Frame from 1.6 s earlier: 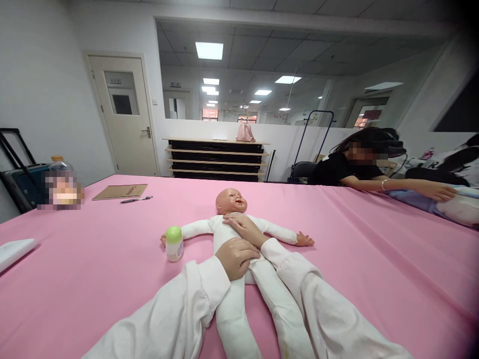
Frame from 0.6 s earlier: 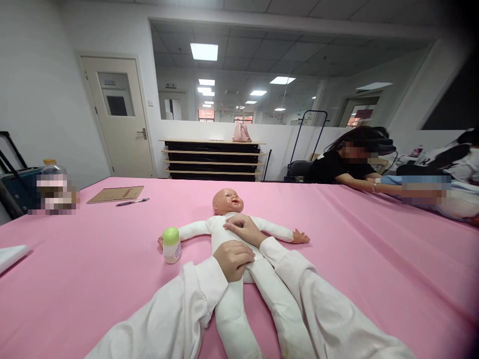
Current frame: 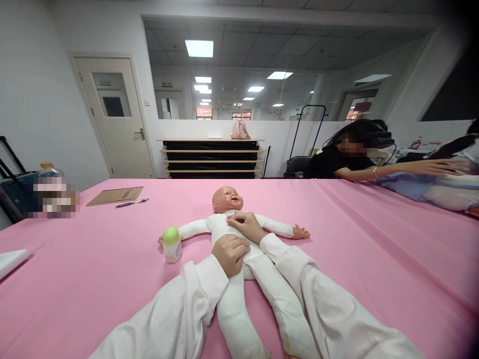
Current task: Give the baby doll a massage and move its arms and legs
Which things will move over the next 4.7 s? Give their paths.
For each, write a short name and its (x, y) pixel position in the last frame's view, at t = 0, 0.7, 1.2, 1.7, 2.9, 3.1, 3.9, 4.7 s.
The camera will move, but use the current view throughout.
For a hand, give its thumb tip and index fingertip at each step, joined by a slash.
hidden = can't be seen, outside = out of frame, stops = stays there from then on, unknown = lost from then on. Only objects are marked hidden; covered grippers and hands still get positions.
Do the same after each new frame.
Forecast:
left hand: (243, 250)/(252, 253) (240, 249)/(250, 251) (242, 257)/(260, 249) (225, 232)/(232, 223) (205, 227)/(204, 217) (202, 226)/(193, 214) (204, 224)/(208, 214) (205, 227)/(208, 215)
right hand: (227, 220)/(227, 222) (229, 221)/(227, 222) (226, 224)/(218, 222) (241, 224)/(235, 215) (272, 224)/(273, 220) (276, 223)/(277, 220) (268, 229)/(261, 218) (260, 231)/(262, 221)

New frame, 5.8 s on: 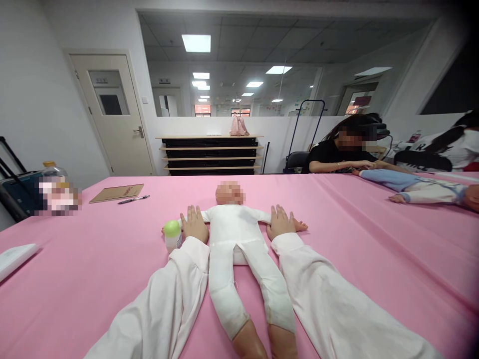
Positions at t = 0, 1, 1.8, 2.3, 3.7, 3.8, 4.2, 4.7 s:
left hand: (202, 221)/(198, 207) (205, 220)/(205, 206) (204, 221)/(202, 206) (199, 222)/(196, 210) (208, 221)/(212, 209) (207, 221)/(210, 210) (199, 221)/(195, 208) (207, 222)/(207, 211)
right hand: (271, 223)/(273, 207) (267, 224)/(264, 206) (266, 224)/(261, 207) (270, 225)/(275, 214) (263, 225)/(255, 212) (264, 224)/(257, 212) (272, 225)/(278, 209) (263, 225)/(258, 212)

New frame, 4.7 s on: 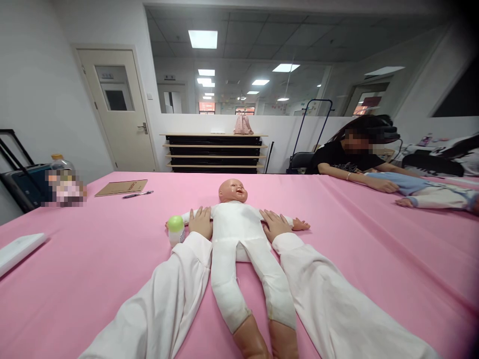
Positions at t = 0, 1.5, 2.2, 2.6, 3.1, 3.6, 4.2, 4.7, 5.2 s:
left hand: (210, 219)/(210, 208) (203, 217)/(205, 203) (237, 270)/(246, 259) (232, 275)/(243, 277) (236, 281)/(241, 297) (237, 272)/(247, 269) (232, 265)/(238, 250) (236, 280)/(244, 295) (234, 269)/(242, 254)
right hand: (266, 224)/(261, 211) (275, 223)/(271, 209) (261, 280)/(245, 254) (268, 283)/(252, 267) (264, 294)/(255, 297) (258, 285)/(244, 270) (261, 279)/(253, 245) (263, 325)/(247, 314) (258, 279)/(250, 246)

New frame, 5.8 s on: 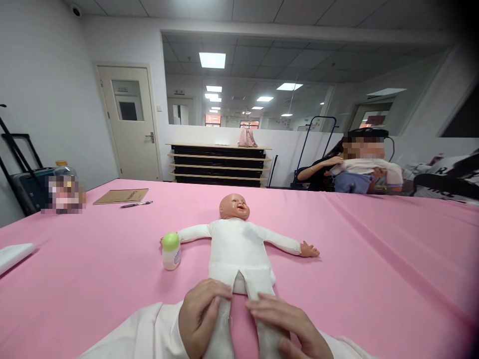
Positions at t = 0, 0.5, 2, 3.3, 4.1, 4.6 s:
left hand: (220, 298)/(235, 301) (232, 311)/(246, 312) (226, 297)/(234, 275) (227, 306)/(233, 329) (229, 304)/(242, 311) (224, 294)/(234, 277)
right hand: (275, 344)/(252, 312) (257, 337)/(239, 308) (262, 328)/(247, 285) (269, 347)/outside (259, 335)/(242, 311) (272, 320)/(252, 285)

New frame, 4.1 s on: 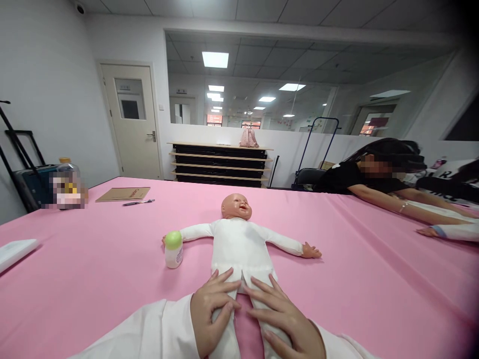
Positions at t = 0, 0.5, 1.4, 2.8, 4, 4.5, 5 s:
left hand: (232, 303)/(244, 311) (227, 293)/(237, 276) (206, 275)/(214, 295) (195, 240)/(197, 223) (196, 241)/(200, 225) (187, 246)/(188, 225) (217, 206)/(206, 194)
right hand: (261, 334)/(245, 310) (275, 320)/(255, 285) (288, 320)/(290, 341) (294, 257)/(292, 245) (307, 252)/(311, 234) (311, 242)/(306, 232) (279, 210)/(282, 204)

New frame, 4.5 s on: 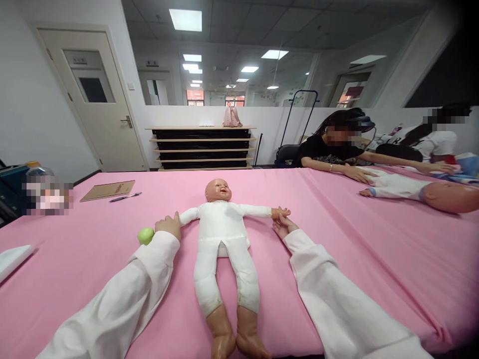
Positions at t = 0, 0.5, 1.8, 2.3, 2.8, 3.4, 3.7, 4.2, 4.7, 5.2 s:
left hand: (177, 229)/(176, 212) (199, 194)/(188, 184) (196, 225)/(197, 218) (194, 228)/(199, 228) (199, 218)/(189, 203) (202, 200)/(203, 189) (201, 200)/(203, 191) (195, 228)/(198, 222) (196, 229)/(198, 219) (200, 200)/(199, 197)
right hand: (279, 212)/(277, 204) (253, 190)/(258, 184) (252, 220)/(250, 214) (252, 233)/(246, 227) (251, 214)/(255, 199) (242, 193)/(244, 189) (239, 195)/(241, 189) (248, 226)/(244, 219) unknown

